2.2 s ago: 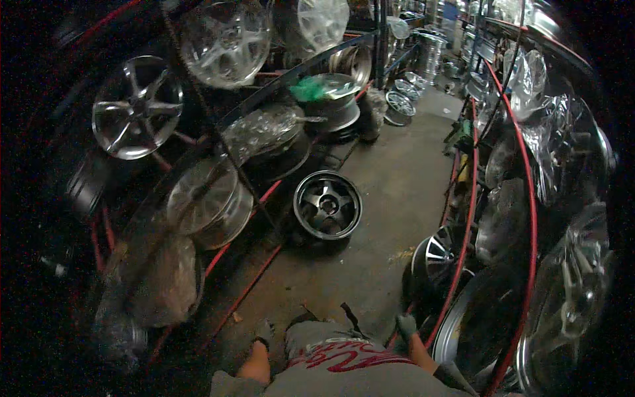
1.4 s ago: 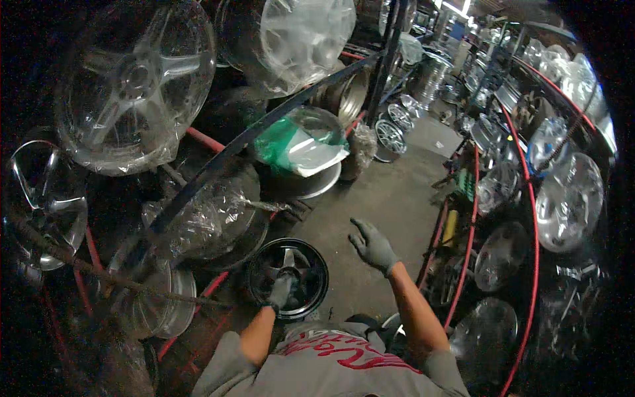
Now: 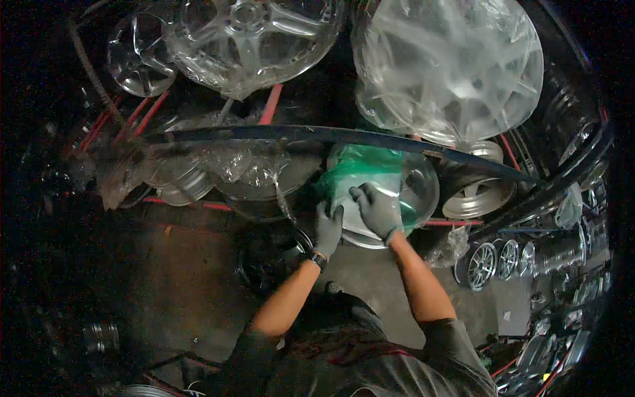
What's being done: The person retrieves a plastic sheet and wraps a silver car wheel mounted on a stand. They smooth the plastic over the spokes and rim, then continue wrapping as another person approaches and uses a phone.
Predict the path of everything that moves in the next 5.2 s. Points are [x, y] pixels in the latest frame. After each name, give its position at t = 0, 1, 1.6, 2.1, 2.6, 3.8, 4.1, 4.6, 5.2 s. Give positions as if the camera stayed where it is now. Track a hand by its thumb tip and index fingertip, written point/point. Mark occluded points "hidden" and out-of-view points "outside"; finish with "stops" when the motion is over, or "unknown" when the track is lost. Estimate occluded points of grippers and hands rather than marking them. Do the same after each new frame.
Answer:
clear plastic sheet: [357, 203] [324, 283] [211, 352] [159, 334] [148, 342] [62, 329] [61, 348] [82, 390] hidden
left hand: [341, 207]/[330, 201] [257, 299]/[253, 289] [180, 395]/[174, 380] [153, 371]/[157, 360] [182, 367]/[180, 366] [67, 335]/[69, 334] [64, 356]/[65, 355] unknown
right hand: [353, 196]/[353, 198] outside [216, 258]/[201, 248] [156, 237]/[153, 238] [104, 274]/[103, 274] [59, 323]/[60, 325] [60, 342]/[62, 343] [82, 392]/[83, 391] unknown

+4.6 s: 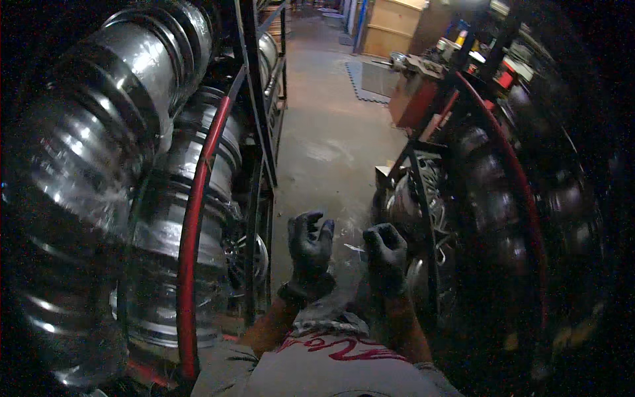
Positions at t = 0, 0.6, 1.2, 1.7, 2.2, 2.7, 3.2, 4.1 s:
clear plastic sheet: [349, 258] [344, 134] [351, 66] [345, 43] [339, 36] [334, 22] [324, 19] [320, 9]
left hand: [331, 223]/[325, 216] [338, 119]/[339, 123] [348, 58]/[349, 59] [341, 36]/[342, 39] [326, 36]/[327, 36] [327, 15]/[329, 17] [314, 13]/[315, 14] [315, 3]/[316, 4]
right hand: [368, 234]/[369, 236] [351, 115]/[345, 123] [354, 58]/[353, 59] [344, 40]/[346, 42] [345, 28]/[345, 29] [338, 23]/[340, 24] [329, 22]/[330, 23] [329, 11]/[331, 12]

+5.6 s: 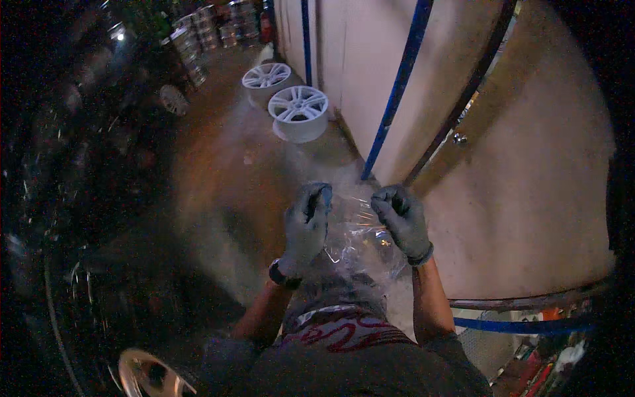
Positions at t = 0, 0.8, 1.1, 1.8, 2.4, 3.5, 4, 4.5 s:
clear plastic sheet: [359, 238] [255, 101] [243, 77] [208, 62] [203, 49] [226, 19] [237, 15] [249, 4]
left hand: [323, 197]/[325, 192] [245, 89]/[242, 88] [232, 70]/[232, 71] [205, 59]/[207, 58] [198, 46]/[200, 46] [225, 15]/[226, 16] [237, 14]/[239, 14] [250, 0]/[250, 3]
right hand: [377, 204]/[377, 201] [248, 86]/[247, 86] [237, 66]/[236, 66] [208, 54]/[208, 55] [202, 44]/[204, 46] [228, 16]/[230, 17] [240, 10]/[240, 12] [253, 2]/[253, 2]

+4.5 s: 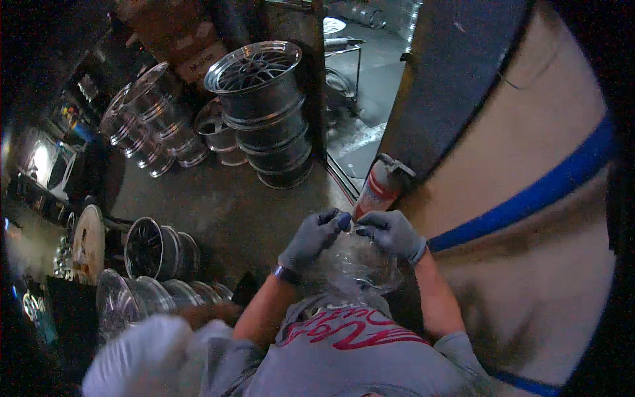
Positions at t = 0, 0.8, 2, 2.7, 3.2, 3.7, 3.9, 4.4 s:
clear plastic sheet: [357, 263] [339, 170] [348, 104] [372, 63] [382, 62] [397, 54] [401, 51] [403, 37]
left hand: [347, 219]/[348, 228] [332, 145]/[331, 149] [351, 80]/[353, 83] [365, 49]/[363, 52] [377, 57]/[375, 59] [395, 49]/[391, 51] [398, 47]/[395, 49] [398, 37]/[394, 38]
right hand: [363, 231]/[360, 226] [341, 149]/[338, 144] [361, 89]/[362, 91] [376, 59]/[380, 65] [387, 59]/[388, 59] [394, 50]/[397, 54] [397, 48]/[401, 52] [403, 32]/[406, 35]

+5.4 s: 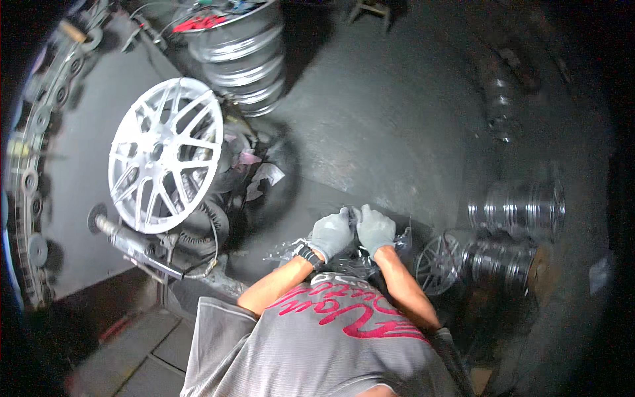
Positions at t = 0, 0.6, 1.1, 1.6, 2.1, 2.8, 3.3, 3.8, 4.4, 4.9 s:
clear plastic sheet: [349, 253] [350, 177] [344, 151] [341, 174] [370, 215] [395, 207] [365, 180] [329, 141] [334, 130] [325, 134]
left hand: [349, 222]/[343, 218] [338, 163]/[324, 161] [336, 141]/[319, 136] [328, 187]/[314, 185] [351, 222]/[331, 225] [371, 208]/[356, 205] [350, 179]/[327, 182] [337, 128]/[313, 130] [314, 155]/[298, 157] [330, 139]/[311, 137]
right hand: [361, 214]/[366, 215] [354, 155]/[359, 155] [352, 140]/[339, 117] [342, 147]/[336, 143] [387, 205]/[371, 197] [379, 183]/[363, 171] [378, 166]/[355, 156] [342, 118]/[321, 105] [326, 95]/[316, 89] [303, 104]/[293, 97]

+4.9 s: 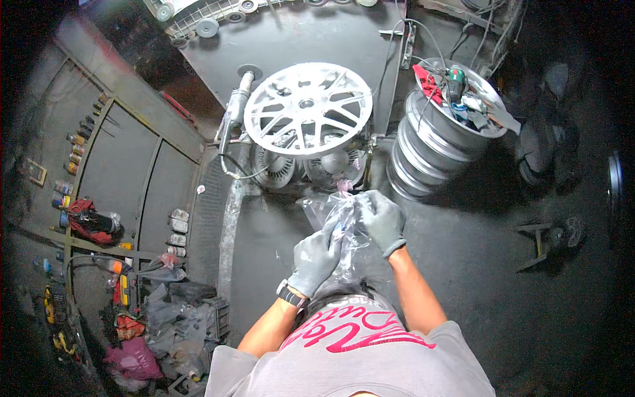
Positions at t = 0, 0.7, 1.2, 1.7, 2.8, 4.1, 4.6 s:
clear plastic sheet: [342, 228] [266, 171] [189, 193] [188, 184] [241, 152] [312, 112] [318, 124]
left hand: [336, 232]/[336, 218] [248, 192]/[249, 177] [200, 206]/[209, 176] [177, 172]/[193, 168] [198, 142]/[210, 145] [271, 88]/[272, 92] [269, 100]/[268, 102]
right hand: [363, 202]/[368, 192] [257, 186]/[255, 176] [207, 202]/[199, 191] [180, 209]/[157, 204] [304, 126]/[299, 134] [354, 79]/[357, 84] [368, 98]/[369, 98]

